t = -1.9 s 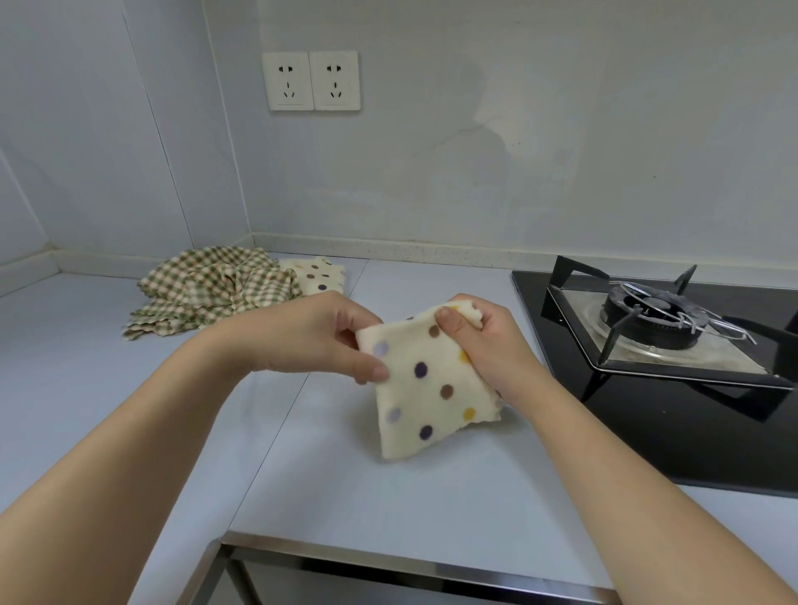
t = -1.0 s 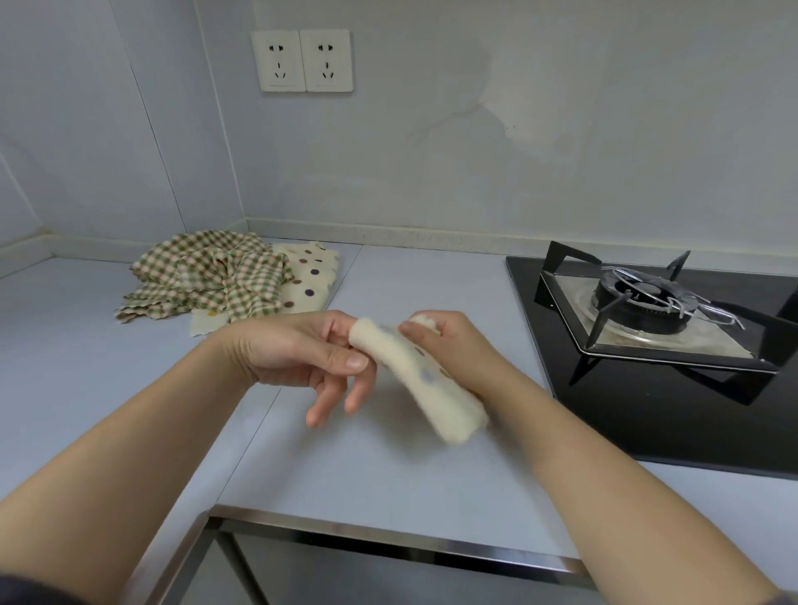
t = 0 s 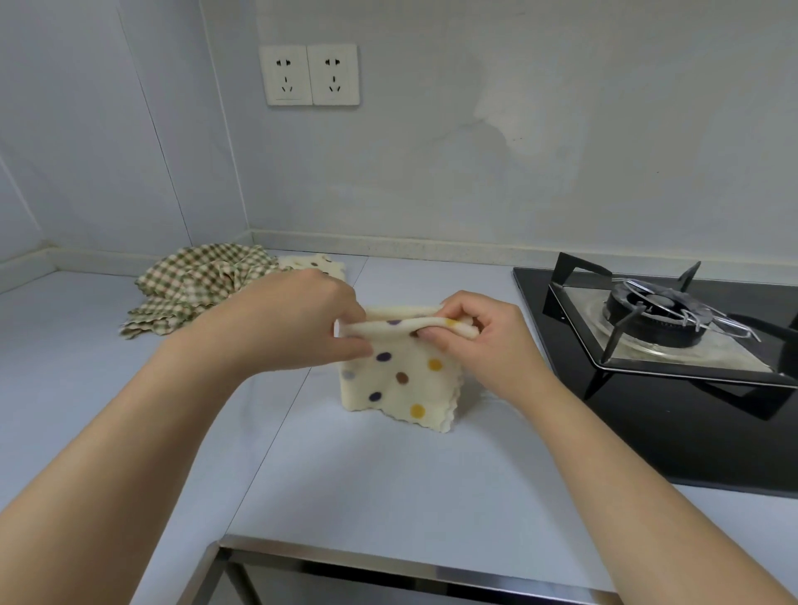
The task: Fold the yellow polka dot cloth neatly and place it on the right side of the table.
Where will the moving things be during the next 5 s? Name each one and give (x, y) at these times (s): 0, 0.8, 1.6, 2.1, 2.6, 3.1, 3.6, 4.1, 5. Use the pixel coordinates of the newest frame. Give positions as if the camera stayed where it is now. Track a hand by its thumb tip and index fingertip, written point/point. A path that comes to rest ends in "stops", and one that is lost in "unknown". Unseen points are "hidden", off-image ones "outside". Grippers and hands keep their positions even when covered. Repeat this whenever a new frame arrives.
pale yellow polka dot cloth: (401, 368) (443, 311) outside outside outside outside outside outside outside
left hand: (371, 344)/(348, 351) (375, 308)/(360, 302) outside outside outside outside outside outside outside
right hand: (419, 332)/(435, 333) (453, 293)/(451, 266) outside outside outside outside outside outside outside

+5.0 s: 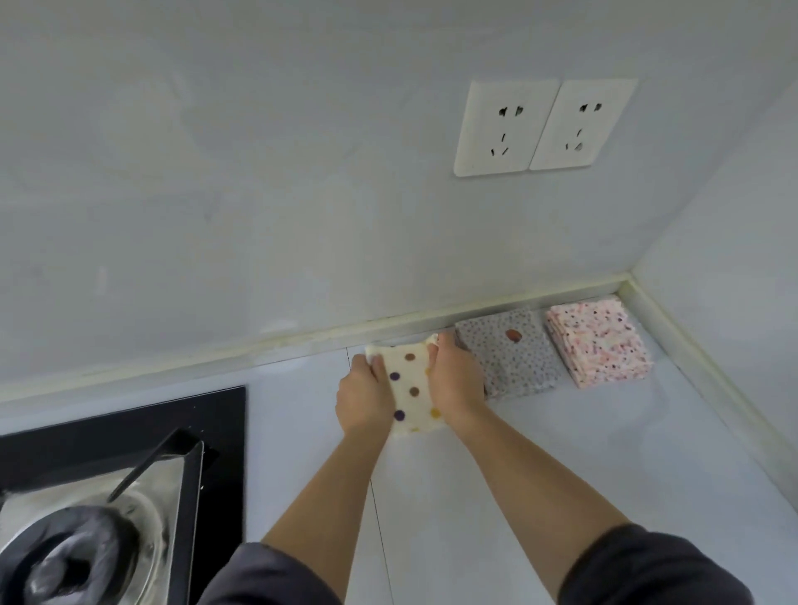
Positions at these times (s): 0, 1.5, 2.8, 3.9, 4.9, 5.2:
pale yellow polka dot cloth: (409, 387) (371, 454) hidden hidden hidden hidden
left hand: (370, 355)/(370, 378) outside unknown
right hand: (437, 338)/(441, 342) outside/(211, 551) outside outside outside outside

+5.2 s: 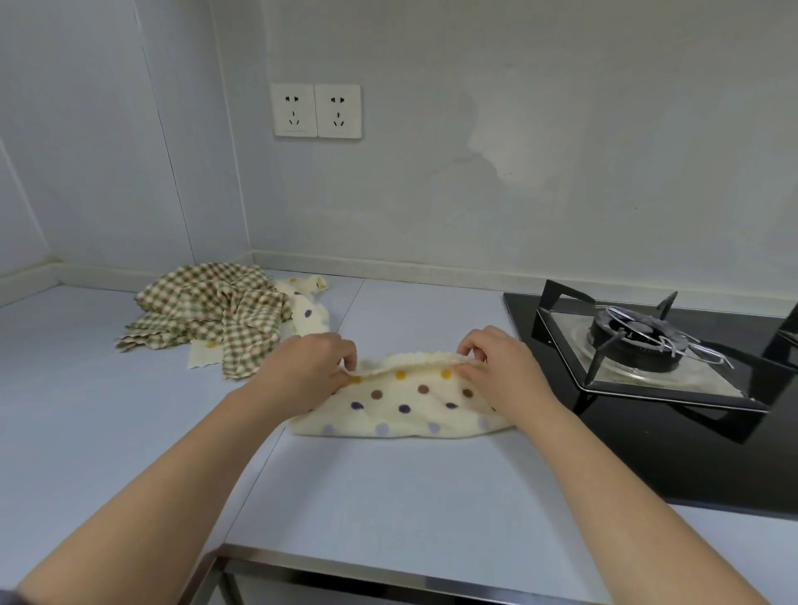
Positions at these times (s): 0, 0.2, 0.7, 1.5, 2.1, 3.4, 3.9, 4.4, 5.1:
pale yellow polka dot cloth: (405, 399) (395, 382) (426, 380) (394, 373) (398, 408) (404, 386) (417, 383) (401, 402) (396, 413)
left hand: (351, 363)/(351, 360) (325, 334)/(324, 340) (351, 350)/(354, 354) (326, 309)/(329, 322) (338, 370)/(329, 391) (388, 388)/(376, 354) (387, 388)/(377, 377) (366, 375)/(350, 377) (318, 376)/(314, 374)
right hand: (459, 364)/(460, 359) (462, 349)/(467, 356) (497, 328)/(489, 332) (461, 357)/(456, 361) (462, 382)/(463, 398) (432, 385)/(435, 371) (477, 377)/(442, 345) (468, 359)/(452, 362) (450, 391)/(461, 385)

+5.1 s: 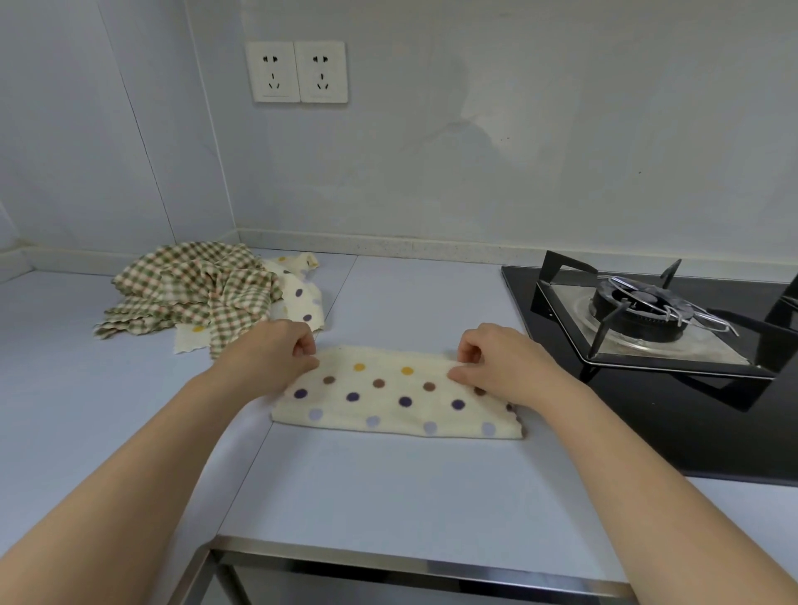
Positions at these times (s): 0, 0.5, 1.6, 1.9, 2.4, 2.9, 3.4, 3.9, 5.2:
pale yellow polka dot cloth: (394, 393) (403, 392) (409, 390) (409, 367) (410, 353) (403, 328) (403, 332) (407, 324) (387, 367)
left hand: (311, 357)/(307, 355) (319, 359)/(323, 345) (327, 356)/(325, 352) (321, 328)/(314, 327) (319, 315)/(332, 315) (317, 294)/(312, 290) (324, 290)/(306, 292) (325, 275)/(308, 281) (342, 348)/(335, 304)
right hand: (450, 369)/(461, 362) (465, 367)/(474, 364) (485, 361)/(485, 363) (484, 339)/(491, 342) (484, 317)/(495, 323) (485, 302)/(506, 306) (491, 299)/(511, 306) (502, 288)/(520, 296) (433, 361)/(427, 327)

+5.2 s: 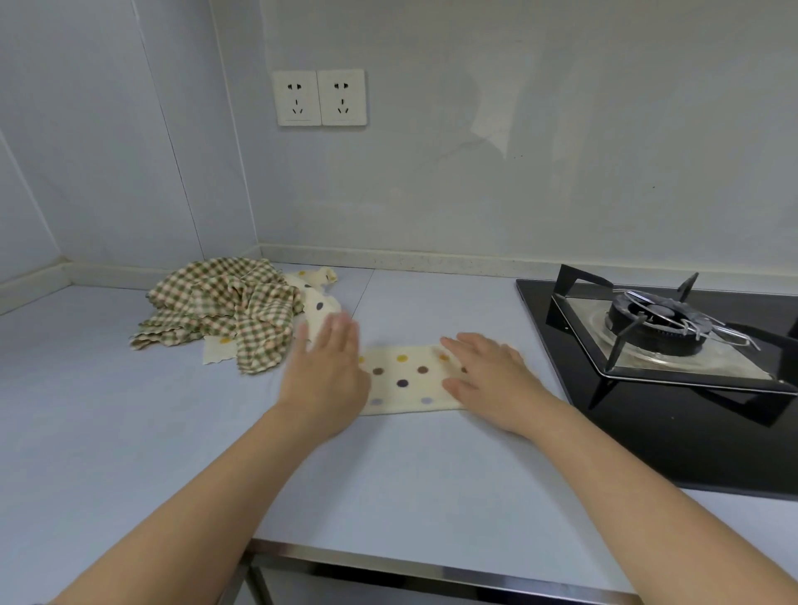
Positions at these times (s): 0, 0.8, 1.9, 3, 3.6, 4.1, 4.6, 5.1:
pale yellow polka dot cloth: (405, 379) (412, 351) (422, 354) (422, 361) (434, 356) (425, 354) (434, 363) (468, 313)
left hand: (362, 361)/(355, 318) (400, 353)/(396, 371) (393, 339)/(372, 368) (407, 360)/(396, 377) (391, 318)/(417, 306) (398, 317)/(423, 300) (411, 349)/(404, 333) (422, 307)/(416, 301)
right hand: (450, 373)/(444, 341) (442, 386)/(417, 354) (456, 335)/(460, 366) (445, 392)/(437, 322) (454, 336)/(467, 299) (444, 356)/(432, 331) (452, 341)/(462, 338) (475, 282)/(484, 283)

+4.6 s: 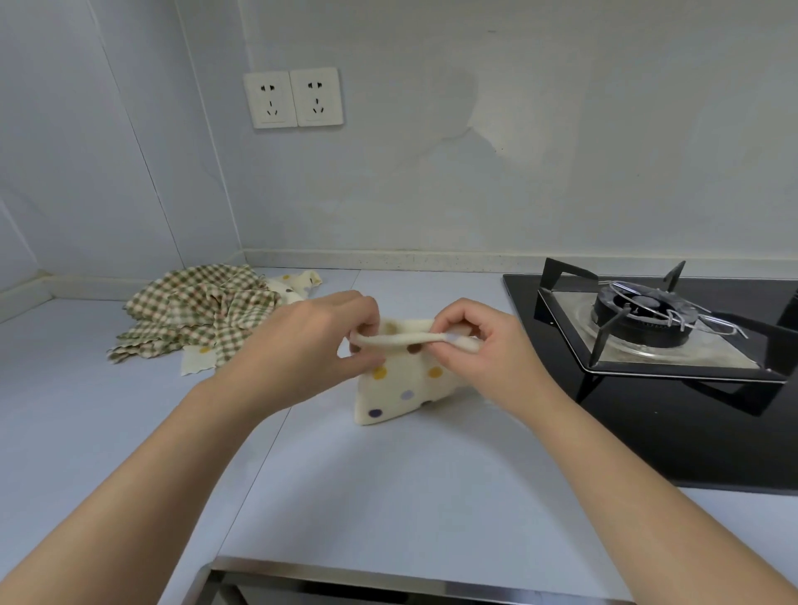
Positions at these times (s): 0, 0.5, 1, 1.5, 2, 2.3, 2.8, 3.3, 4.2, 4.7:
pale yellow polka dot cloth: (407, 368) (441, 315) (617, 98) outside outside outside outside outside outside outside
left hand: (381, 355)/(374, 339) (394, 310)/(387, 305) (539, 91)/(545, 98) outside outside outside outside outside outside outside
right hand: (425, 345)/(434, 341) (448, 282)/(457, 284) (580, 59)/(593, 64) outside outside outside outside outside outside outside

